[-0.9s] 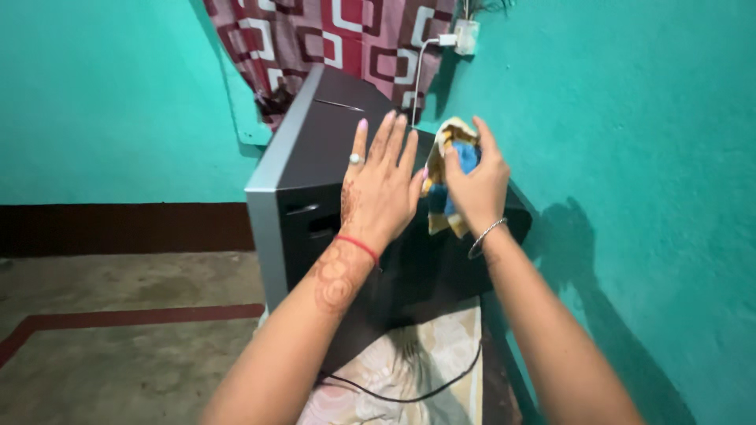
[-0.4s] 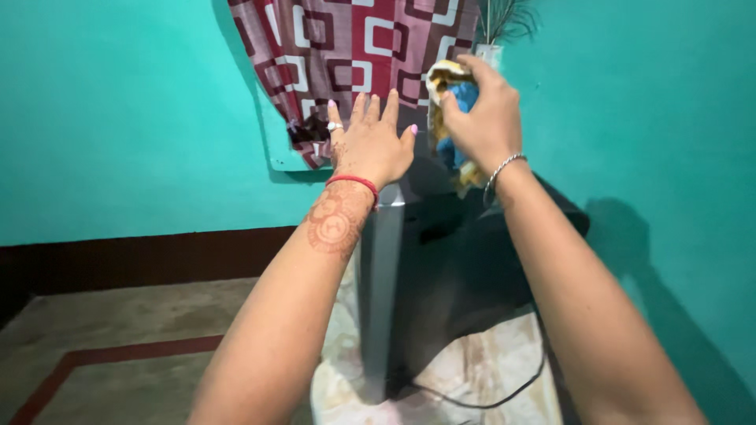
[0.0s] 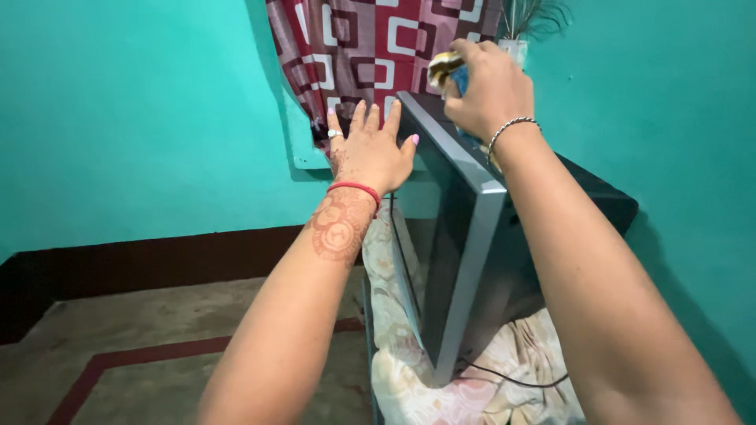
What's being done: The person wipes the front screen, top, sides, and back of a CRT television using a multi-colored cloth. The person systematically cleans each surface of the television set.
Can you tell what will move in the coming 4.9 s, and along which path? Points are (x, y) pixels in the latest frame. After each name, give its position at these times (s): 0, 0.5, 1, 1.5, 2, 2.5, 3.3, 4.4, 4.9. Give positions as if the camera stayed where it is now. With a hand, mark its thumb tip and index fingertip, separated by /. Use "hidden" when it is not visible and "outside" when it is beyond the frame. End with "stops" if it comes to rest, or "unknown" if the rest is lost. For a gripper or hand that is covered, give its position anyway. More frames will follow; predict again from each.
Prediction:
multi-colored cloth: (451, 78) (386, 81) (367, 64) (368, 60) (380, 42) (412, 54) (445, 70) (490, 89) (504, 114)
left hand: (412, 140)/(392, 100) (385, 127)/(372, 99) (360, 96)/(353, 71) (355, 76)/(357, 59) (366, 45)/(369, 40) (394, 48)/(397, 42) (435, 70)/(444, 64) (495, 80)/(499, 80) (516, 103)/(518, 107)
right hand: (453, 86)/(456, 46) (389, 91)/(390, 59) (361, 59)/(373, 28) (371, 32)/(389, 35) (394, 21)/(411, 15) (429, 42)/(445, 68) (432, 54)/(459, 77) (435, 88)/(469, 89) (448, 123)/(474, 117)

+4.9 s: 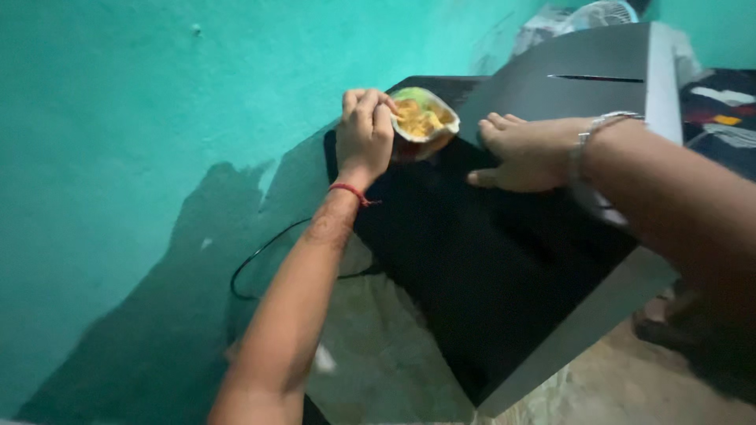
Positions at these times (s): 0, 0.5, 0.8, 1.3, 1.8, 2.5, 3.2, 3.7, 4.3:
multi-colored cloth: (413, 122) (416, 138) (418, 132) (420, 136) (417, 146) (423, 147) (459, 156) (462, 211) (458, 157)
left hand: (382, 107)/(389, 108) (424, 150)/(416, 138) (428, 139)/(441, 117) (436, 147)/(443, 136) (429, 158)/(436, 148) (443, 162)/(441, 151) (458, 167)/(472, 133) (461, 225)/(475, 213) (456, 167)/(475, 150)
right hand: (479, 180)/(490, 126) (475, 184)/(478, 133) (481, 184)/(481, 133) (461, 185)/(476, 139) (455, 169)/(475, 133) (459, 173)/(482, 141) (443, 222)/(496, 186) (466, 253)/(507, 227) (524, 209)/(573, 177)

